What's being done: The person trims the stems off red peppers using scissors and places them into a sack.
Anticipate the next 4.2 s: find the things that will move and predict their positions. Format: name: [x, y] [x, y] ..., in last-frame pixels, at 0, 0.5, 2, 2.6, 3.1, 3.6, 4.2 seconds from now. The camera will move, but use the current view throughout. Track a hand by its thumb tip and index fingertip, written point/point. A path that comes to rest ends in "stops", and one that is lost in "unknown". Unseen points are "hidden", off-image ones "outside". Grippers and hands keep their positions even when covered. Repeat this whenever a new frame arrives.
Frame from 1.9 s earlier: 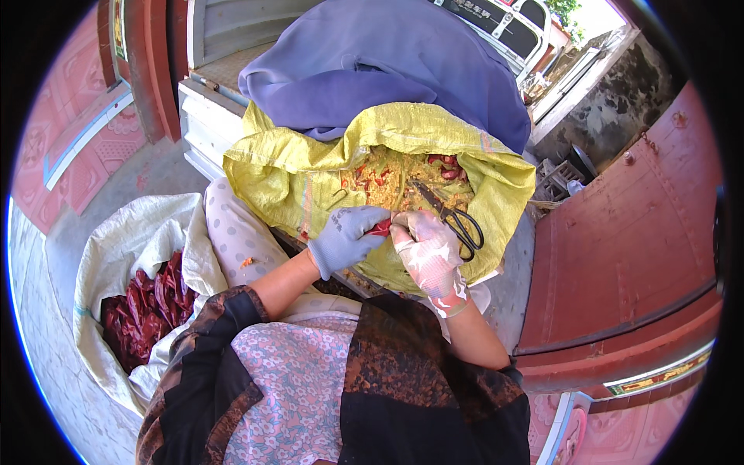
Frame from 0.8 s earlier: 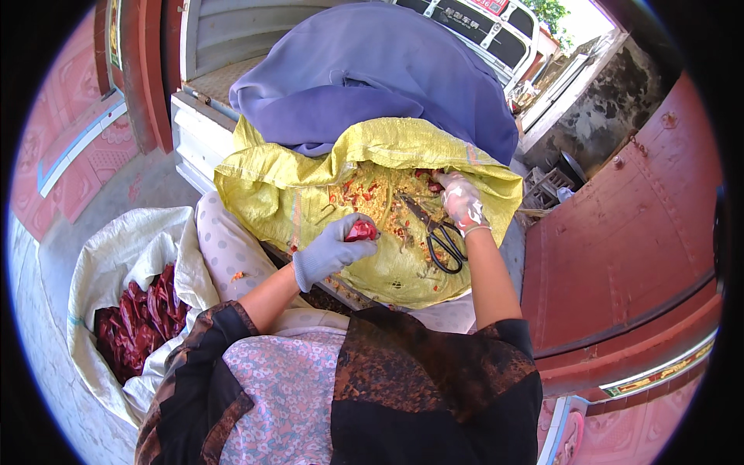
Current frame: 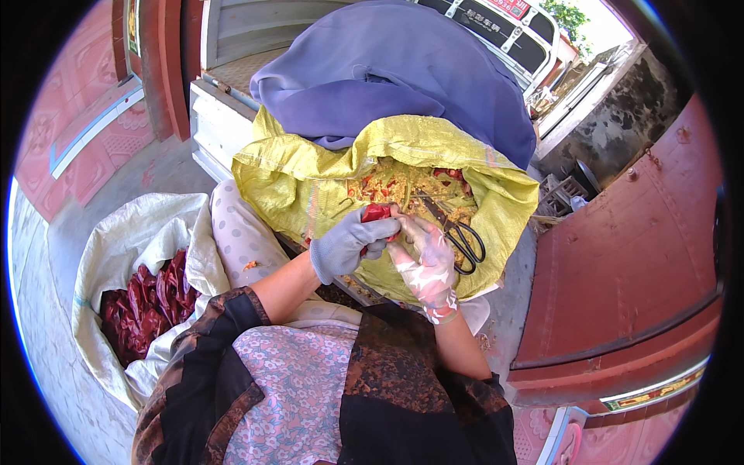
black-handled scissors: [451, 228] [451, 228] [451, 228] [448, 227] [451, 251] [432, 257] [431, 263]
handful of dried red peppers: [377, 217] [380, 223] [385, 243] [379, 231] [377, 223] stops
left hand: [397, 223]/[395, 226] [398, 240]/[395, 230] [394, 247]/[395, 238] [394, 235]/[392, 224] stops
right hand: [399, 244]/[405, 218] [407, 221]/[407, 205] [400, 229]/[416, 242] [453, 239]/[460, 228] [443, 280]/[450, 261] [418, 290]/[445, 259] [420, 289]/[437, 281]

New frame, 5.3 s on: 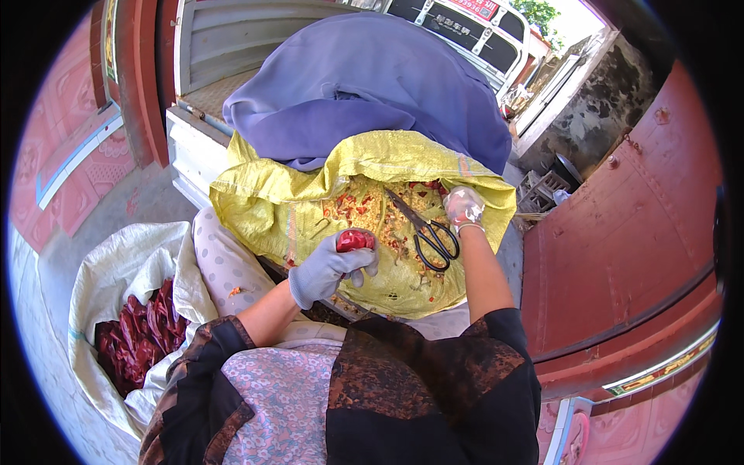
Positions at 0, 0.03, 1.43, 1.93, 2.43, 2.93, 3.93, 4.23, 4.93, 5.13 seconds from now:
handful of dried red peppers: [355, 241] [356, 241] [355, 240] [362, 243] [351, 240] [347, 235] [148, 307] hidden hidden hidden
yellow woven sack: [363, 215] [363, 215] [363, 215] [363, 215] [363, 215] [363, 215] [363, 215] [363, 215] [363, 215] [381, 205]
left hand: [372, 255]/[376, 252] [372, 254]/[377, 250] [377, 260]/[375, 249] [379, 257]/[375, 255] [368, 256]/[367, 256] [352, 246]/[359, 248] [149, 312]/[142, 300] [143, 333]/[137, 320] [361, 206]/[366, 131] [411, 172]/[421, 118]
right hand: [449, 199]/[455, 193] [451, 200]/[456, 197] [377, 247]/[376, 235] [388, 238]/[387, 234] [413, 219]/[404, 218] [440, 154]/[448, 139] [442, 173]/[450, 178] [458, 180]/[462, 176] [467, 152]/[458, 147] [464, 148]/[459, 139]

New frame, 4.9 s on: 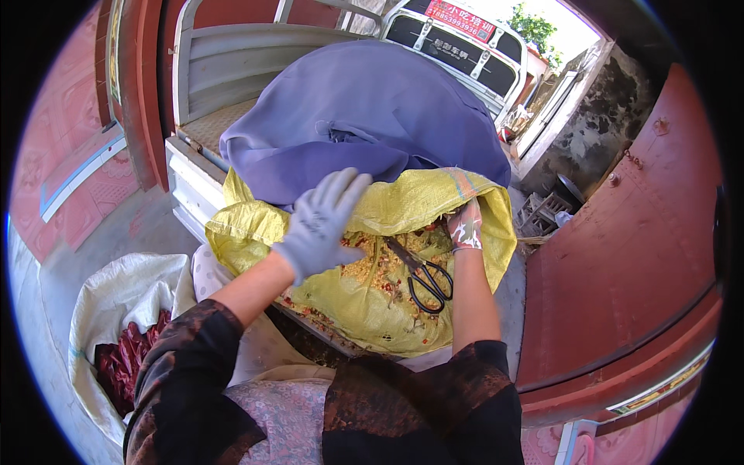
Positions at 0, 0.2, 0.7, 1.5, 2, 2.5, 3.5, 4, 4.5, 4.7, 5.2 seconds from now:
yellow woven sack: [367, 258] [375, 247] [383, 239] [378, 179] [355, 155] [367, 194] [382, 254] [380, 253] [375, 254] [371, 254] [368, 256]
left hand: [354, 249]/[357, 173] [407, 210]/[416, 154] [421, 169]/[432, 156] [436, 118]/[440, 102] [413, 102]/[422, 82] [427, 135]/[452, 98] [413, 157]/[421, 139] [395, 153]/[401, 137] [375, 159]/[380, 135] [379, 176]/[379, 142] [341, 163]/[340, 154]
right hand: [465, 185]/[456, 180] [462, 182]/[456, 173] [418, 199]/[412, 197] [439, 147]/[448, 142] [435, 156]/[445, 147] [438, 173]/[447, 155] [463, 192]/[451, 184] [466, 210]/[456, 194] [415, 195]/[420, 183] [398, 195]/[416, 173] [400, 205]/[410, 200]

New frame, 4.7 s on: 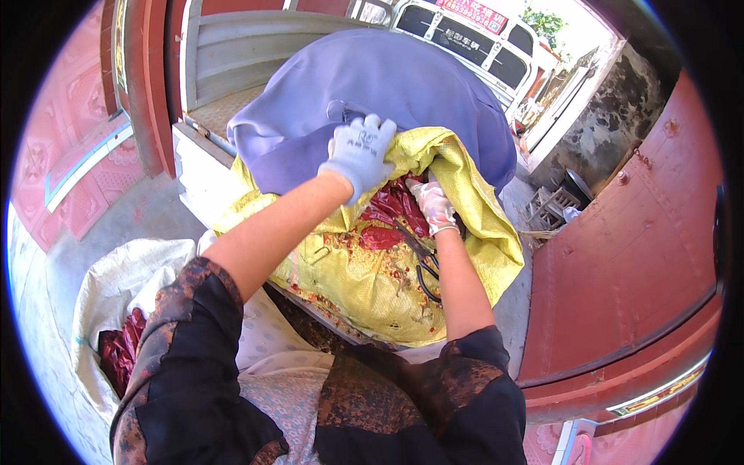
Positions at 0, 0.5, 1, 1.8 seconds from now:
yellow woven sack: [378, 242] [375, 243] [363, 231] [360, 229]
left hand: [388, 164]/[388, 129] [350, 150]/[348, 141] [380, 175]/[397, 161] [275, 143]/[259, 121]
right hand: [406, 184]/[424, 162] [408, 193]/[418, 188] [435, 155]/[450, 143] [470, 191]/[469, 189]

